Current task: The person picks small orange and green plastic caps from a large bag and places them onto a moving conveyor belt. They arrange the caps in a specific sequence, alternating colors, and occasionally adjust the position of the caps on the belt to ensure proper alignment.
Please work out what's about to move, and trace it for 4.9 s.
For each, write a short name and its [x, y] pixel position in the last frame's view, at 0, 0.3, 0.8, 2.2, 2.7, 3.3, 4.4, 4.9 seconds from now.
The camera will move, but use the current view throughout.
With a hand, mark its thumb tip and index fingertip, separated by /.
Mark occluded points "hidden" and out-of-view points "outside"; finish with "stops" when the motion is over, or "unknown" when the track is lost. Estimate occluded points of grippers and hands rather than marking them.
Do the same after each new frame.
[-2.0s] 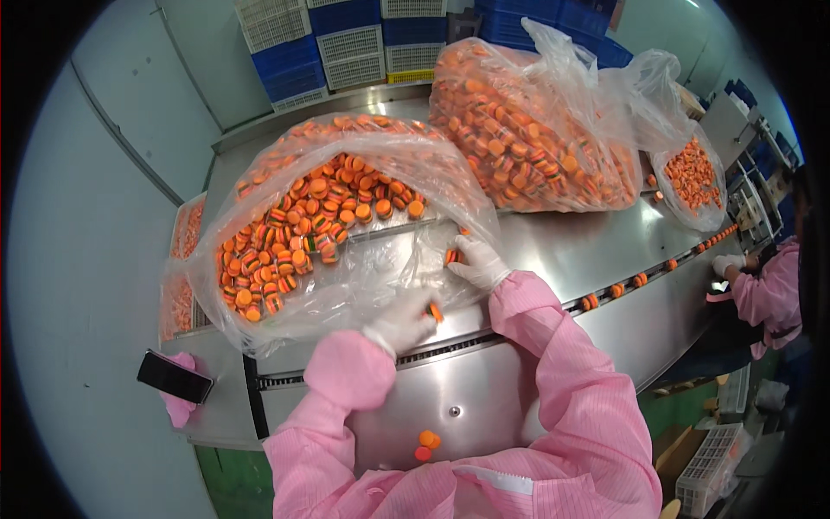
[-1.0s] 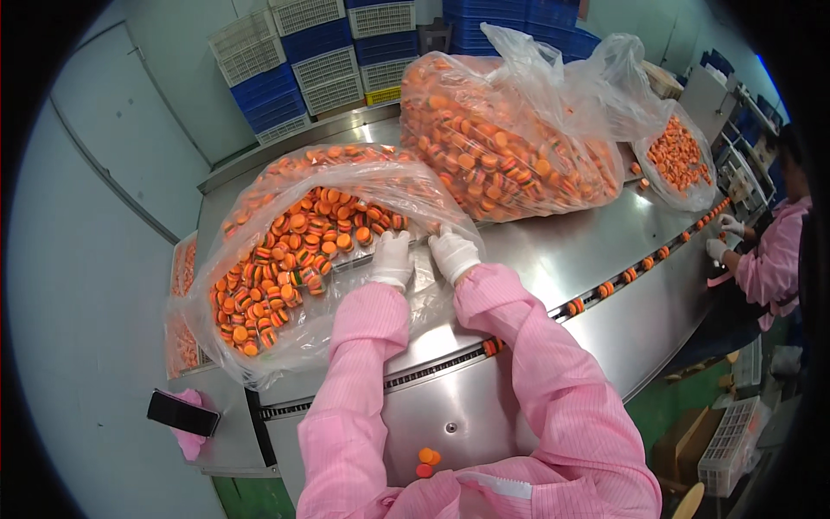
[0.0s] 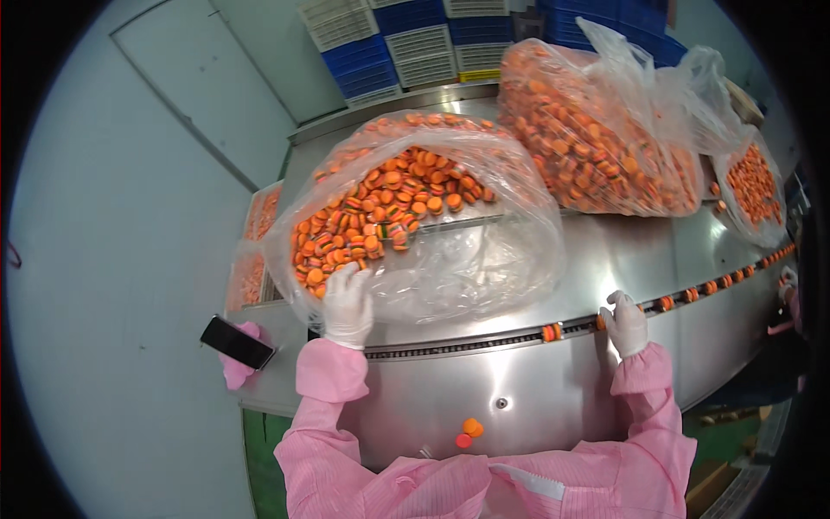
open clear plastic bag of orange striped caps: [412, 218] [409, 219] [416, 212] [427, 178] [407, 181] [403, 169] [434, 196] [426, 201]
left hand: [362, 292]/[368, 272] [300, 286]/[267, 268] [305, 283]/[306, 268] [449, 188]/[445, 159] [428, 158]/[421, 131] [363, 92]/[343, 89] [412, 127]/[397, 110] [398, 154]/[376, 135]
right hand: [601, 311]/[610, 303] [480, 337]/[468, 296] [458, 249]/[451, 243] [497, 157]/[488, 137] [479, 209]/[496, 164] [471, 176]/[481, 165] [489, 96]/[492, 97] [468, 215]/[454, 198]

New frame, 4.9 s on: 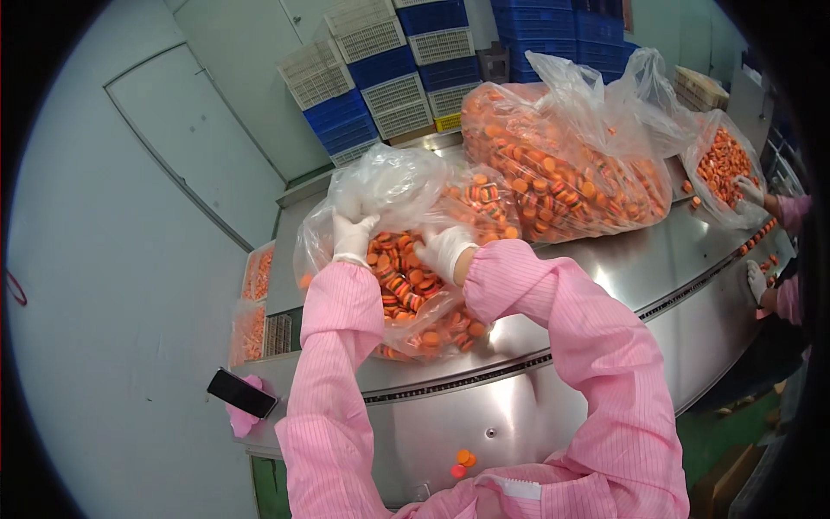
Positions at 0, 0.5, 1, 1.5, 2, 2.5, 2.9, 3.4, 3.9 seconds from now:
open clear plastic bag of orange striped caps: [405, 253] [409, 270] [412, 291] [418, 285] [417, 289] [411, 290] stops
left hand: [371, 214]/[351, 198] [317, 284]/[279, 263] [393, 399]/[413, 392] [352, 373]/[348, 356] [388, 386]/[382, 363] [428, 395]/[429, 370] [416, 388]/[409, 352] [336, 370]/[338, 359] [401, 393]/[406, 385]
right hand: [441, 264]/[427, 249] [497, 299]/[489, 278] [512, 356]/[492, 354] [517, 328]/[509, 302] [496, 342]/[493, 334] [477, 367]/[461, 341] [475, 355]/[459, 331] [484, 320]/[476, 316] [517, 381]/[505, 361]

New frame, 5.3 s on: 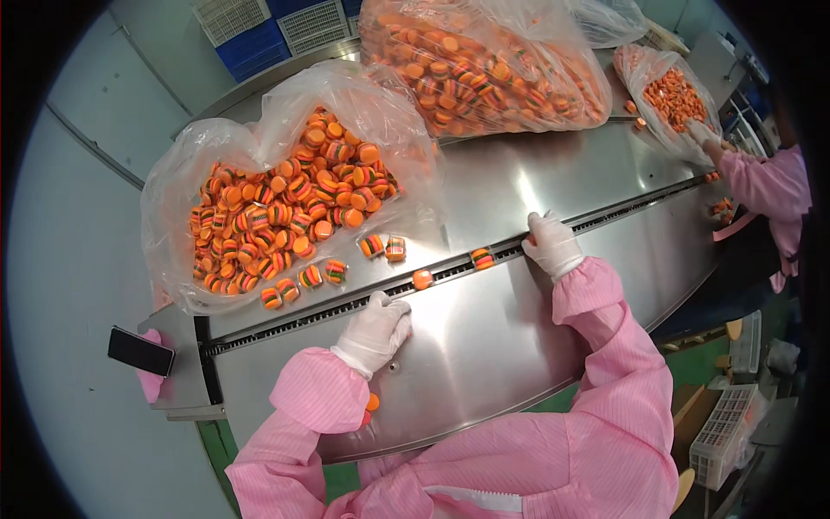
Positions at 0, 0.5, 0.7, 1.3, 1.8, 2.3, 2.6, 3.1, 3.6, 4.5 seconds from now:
orange striped cap: [423, 279] [423, 279] [423, 279] [616, 206] [639, 203] [639, 203] [639, 203] [639, 203] [639, 203] hidden
orange striped cap: hidden [497, 253] [517, 245] [569, 224] [580, 224] [622, 212] [622, 212] [622, 212] [622, 212] hidden
orange striped cap: hidden [403, 296] [391, 288] [475, 259] [540, 236] [531, 242] stops
orange striped cap: [396, 249] [396, 249] [396, 249] [396, 249] [396, 249] [396, 249] [369, 246] [434, 246] [509, 248] [509, 248]
orange striped cap: [372, 245] [372, 245] [372, 245] [372, 245] [372, 245] [372, 245] [383, 252] [407, 265] [427, 262] [529, 249]
left hand: [401, 328]/[405, 312] [397, 311]/[393, 294] [386, 305]/[384, 286] [549, 242]/[553, 240] [491, 258]/[498, 243] [428, 307]/[434, 296] [356, 260]/[361, 239] [419, 275]/[408, 258] [389, 294]/[387, 289] [329, 317]/[330, 307]
right hand: [528, 239]/[534, 230] [513, 257]/[505, 246] [543, 236]/[550, 222] [598, 226]/[604, 208] [562, 240]/[558, 225] [532, 245]/[537, 234] [389, 258]/[384, 248] [459, 273]/[471, 263] [375, 261]/[364, 252] [313, 268]/[307, 261]

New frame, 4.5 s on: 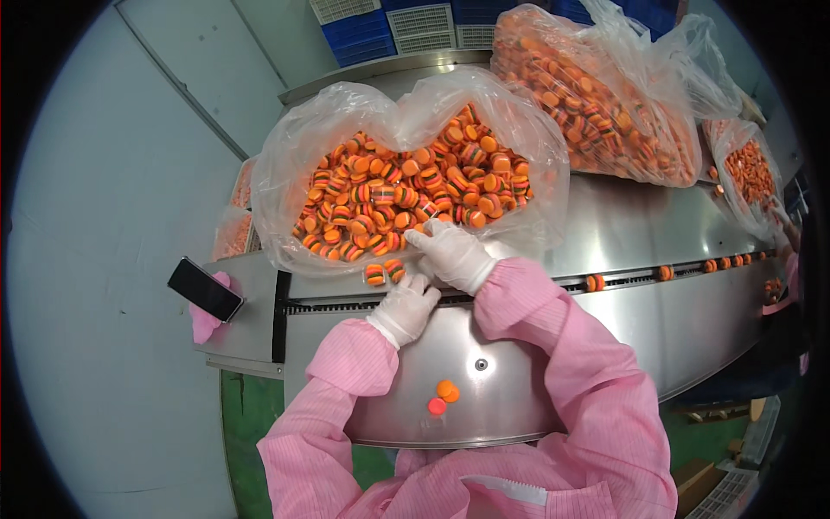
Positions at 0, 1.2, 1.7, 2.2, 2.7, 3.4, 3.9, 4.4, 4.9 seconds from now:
orange striped cap: [375, 274] [406, 269] [383, 302] [431, 298] [431, 298] [431, 298] [431, 298] [431, 298] hidden
orange striped cap: hidden [488, 281] [521, 283] [555, 285] [555, 285] hidden hidden hidden hidden
orange striped cap: hidden hidden hidden [430, 244] [648, 275] stops
orange striped cap: hidden hidden hidden hidden hidden [395, 301] [438, 296] stops
orange striped cap: hidden hidden hidden hidden hidden [364, 226] [378, 302] stops
orange striped cap: hidden hidden hidden hidden hidden hidden hidden [383, 244] [387, 275]
left hand: [428, 305]/[433, 296] [408, 288]/[415, 274] [379, 301]/[382, 289] [411, 254]/[417, 243] [384, 312]/[391, 304] [356, 226]/[362, 218] [368, 297]/[368, 289] [384, 250]/[380, 236] [393, 288]/[388, 261]
right hand: [426, 255]/[421, 246] [492, 286]/[491, 278] [430, 271]/[420, 263] [425, 255]/[430, 245] [434, 237]/[435, 229] [394, 295]/[398, 289] [565, 287]/[567, 281] [462, 223]/[466, 212] [480, 225]/[488, 205]

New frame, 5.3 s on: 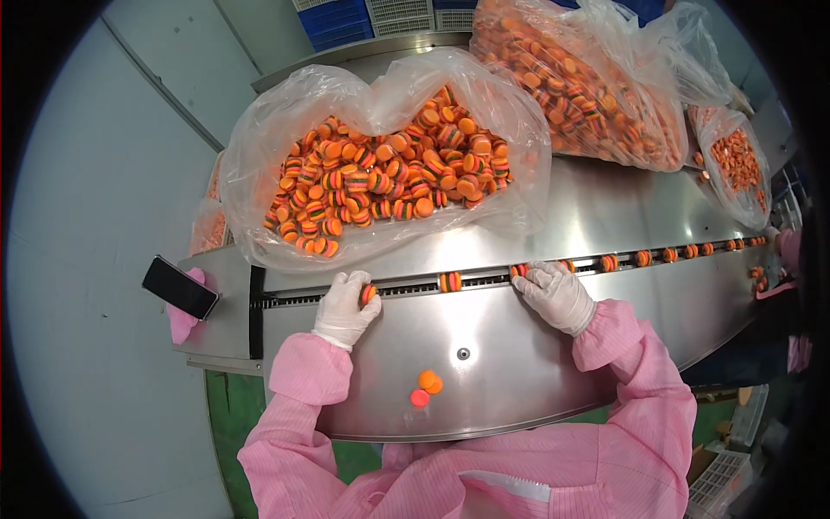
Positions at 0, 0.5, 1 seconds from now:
orange striped cap: [368, 295] [387, 293] [387, 293]
orange striped cap: [519, 272] [564, 267] [604, 263]
orange striped cap: hidden [446, 178] [507, 274]
left hand: [372, 296]/[365, 280] [399, 243]/[401, 230] [431, 218]/[434, 211]
right hand: [524, 289]/[522, 281] [457, 185]/[454, 177] [518, 261]/[521, 251]

